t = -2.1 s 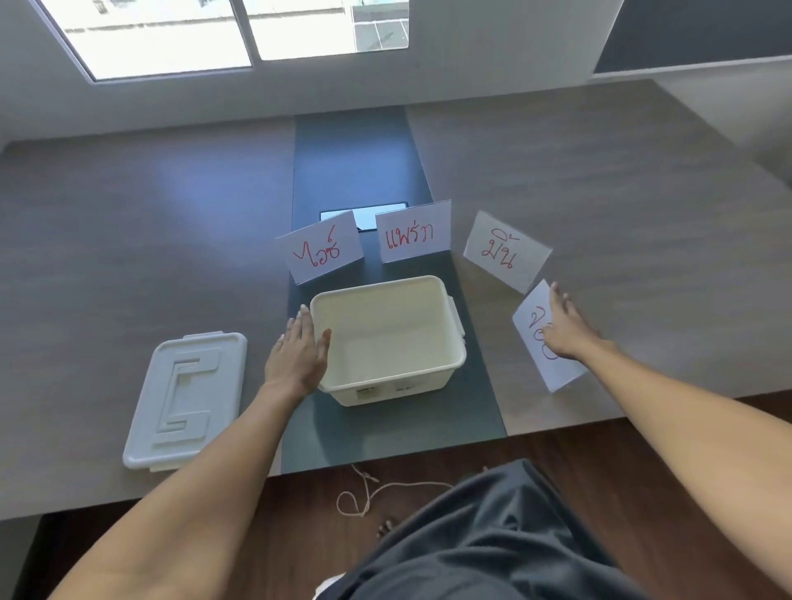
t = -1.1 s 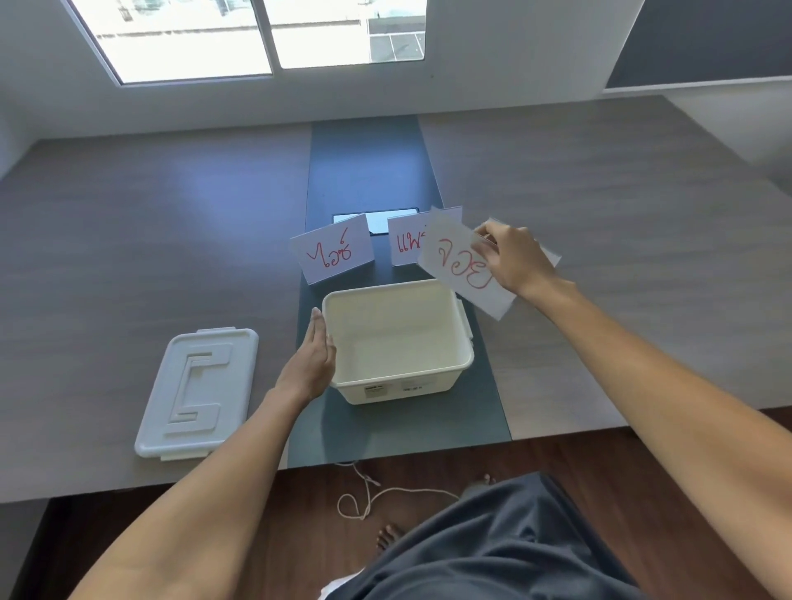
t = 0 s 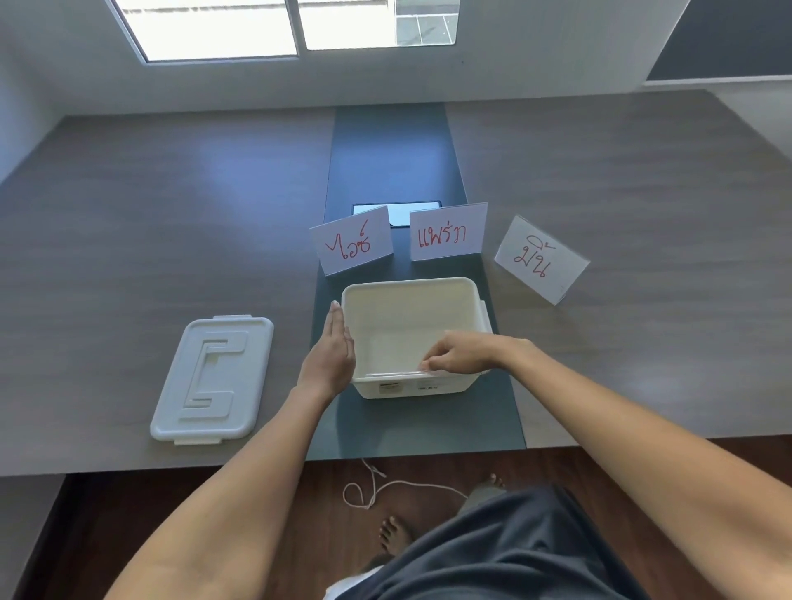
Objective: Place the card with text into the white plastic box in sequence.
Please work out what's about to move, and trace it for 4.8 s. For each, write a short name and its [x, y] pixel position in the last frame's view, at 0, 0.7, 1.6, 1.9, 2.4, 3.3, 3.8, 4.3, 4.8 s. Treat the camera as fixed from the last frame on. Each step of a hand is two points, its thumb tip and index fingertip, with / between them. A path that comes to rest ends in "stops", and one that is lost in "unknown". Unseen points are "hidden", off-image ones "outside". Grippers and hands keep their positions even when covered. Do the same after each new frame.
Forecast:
white card with red text มิ้น: [541, 260] [541, 260] [535, 235] [528, 243] [494, 219] [418, 354] [421, 368] stops
right hand: [426, 364]/[421, 371] [512, 271]/[519, 244] [551, 276]/[556, 232] [545, 273]/[543, 233] [532, 240]/[525, 200] [460, 350]/[431, 337] [449, 358]/[429, 350] [449, 287]/[448, 255] [451, 247]/[453, 220]

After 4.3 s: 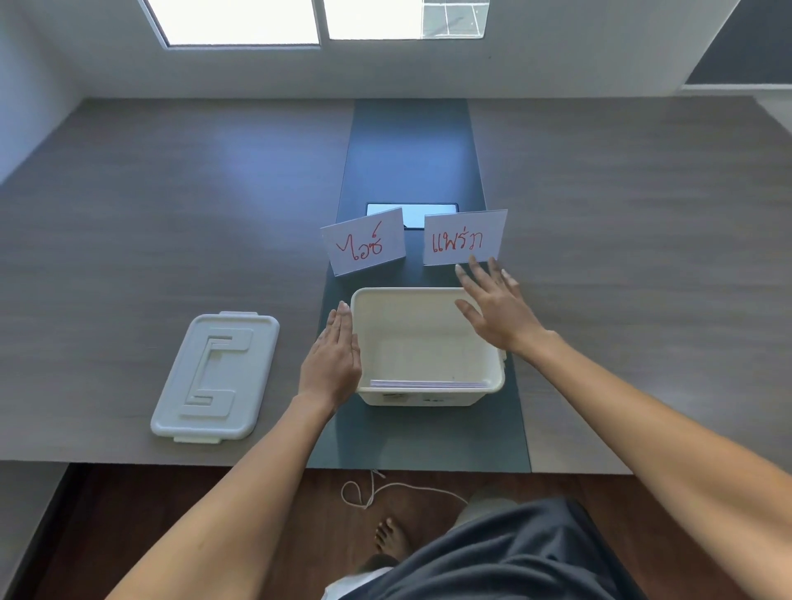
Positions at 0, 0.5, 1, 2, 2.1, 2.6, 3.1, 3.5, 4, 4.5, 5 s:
white card with red text แพร่วา: [464, 238] [464, 238] [464, 238] [458, 227] [455, 224] [436, 309] [420, 373] [415, 381] [429, 379] stops
right hand: [461, 300]/[462, 266] [466, 255]/[470, 227] [472, 235]/[476, 202] [490, 223]/[477, 209] [490, 217]/[475, 204] [475, 299]/[454, 290] [451, 363]/[435, 359] [434, 374]/[429, 366] [429, 300]/[425, 263] [399, 249]/[398, 218] [368, 240]/[363, 207]

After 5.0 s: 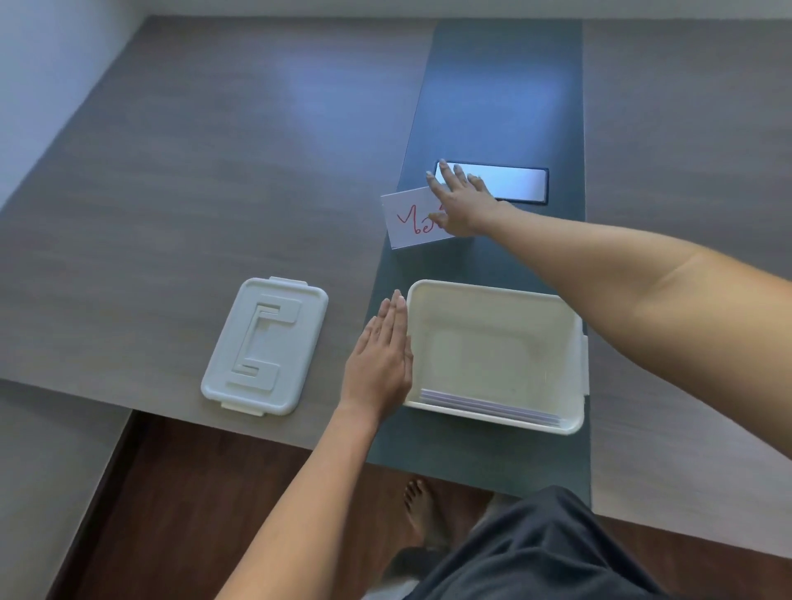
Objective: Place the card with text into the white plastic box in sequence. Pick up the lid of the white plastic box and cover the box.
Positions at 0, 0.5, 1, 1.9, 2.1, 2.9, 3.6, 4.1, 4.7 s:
white card with red text ไอซ์: [423, 216] [430, 225] [482, 190] [486, 347] [479, 378] [484, 397] stops
left hand: [402, 337]/[397, 299] [400, 342]/[400, 300] [401, 341]/[400, 299] [402, 338]/[402, 300] [402, 338]/[401, 300] [407, 337]/[402, 297] [292, 342]/[274, 303] [230, 379]/[194, 367] [253, 401]/[226, 406]
right hand: [434, 215]/[433, 173] [471, 208]/[448, 201] [534, 162]/[510, 155] [527, 326]/[511, 314] [515, 363]/[497, 349] [488, 355]/[475, 321] [363, 302]/[358, 258] [305, 314]/[298, 279] [290, 312]/[293, 279]

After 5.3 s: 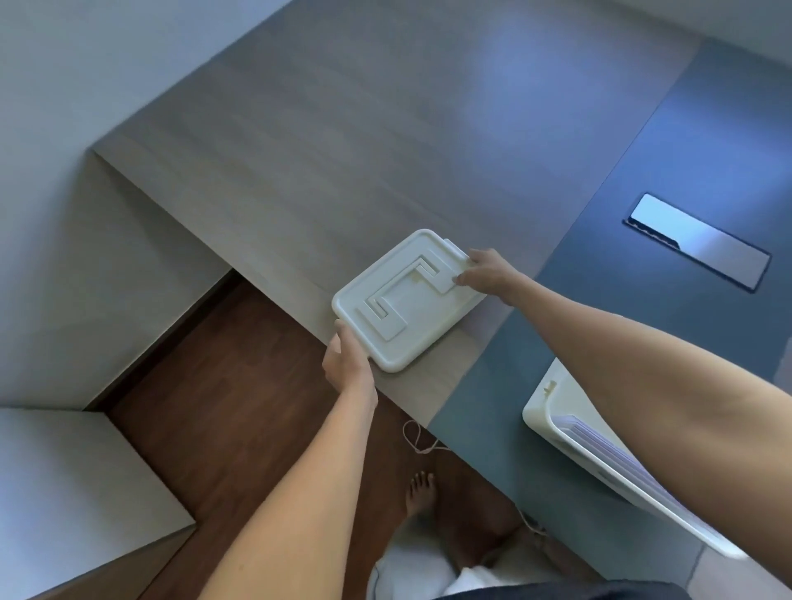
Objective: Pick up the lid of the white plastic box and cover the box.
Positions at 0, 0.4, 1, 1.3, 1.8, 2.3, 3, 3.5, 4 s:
white plastic lid with handle: [410, 299] [453, 282] [593, 309] [664, 357] [684, 409] [675, 431] [669, 426] stops
left hand: [339, 323]/[356, 330] [389, 318]/[361, 302] [489, 287]/[473, 262] [557, 309]/[542, 281] [576, 347]/[567, 316] [569, 366]/[561, 333] [564, 351]/[566, 371] [564, 355]/[572, 354] [587, 363]/[569, 347]
right hand: [459, 279]/[463, 274] [546, 281]/[540, 279] [692, 332]/[695, 336] [770, 403]/[768, 408] [785, 472]/[780, 476] [777, 505]/[777, 505] [773, 500]/[739, 484] [764, 501]/[763, 488] [764, 492]/[767, 488]

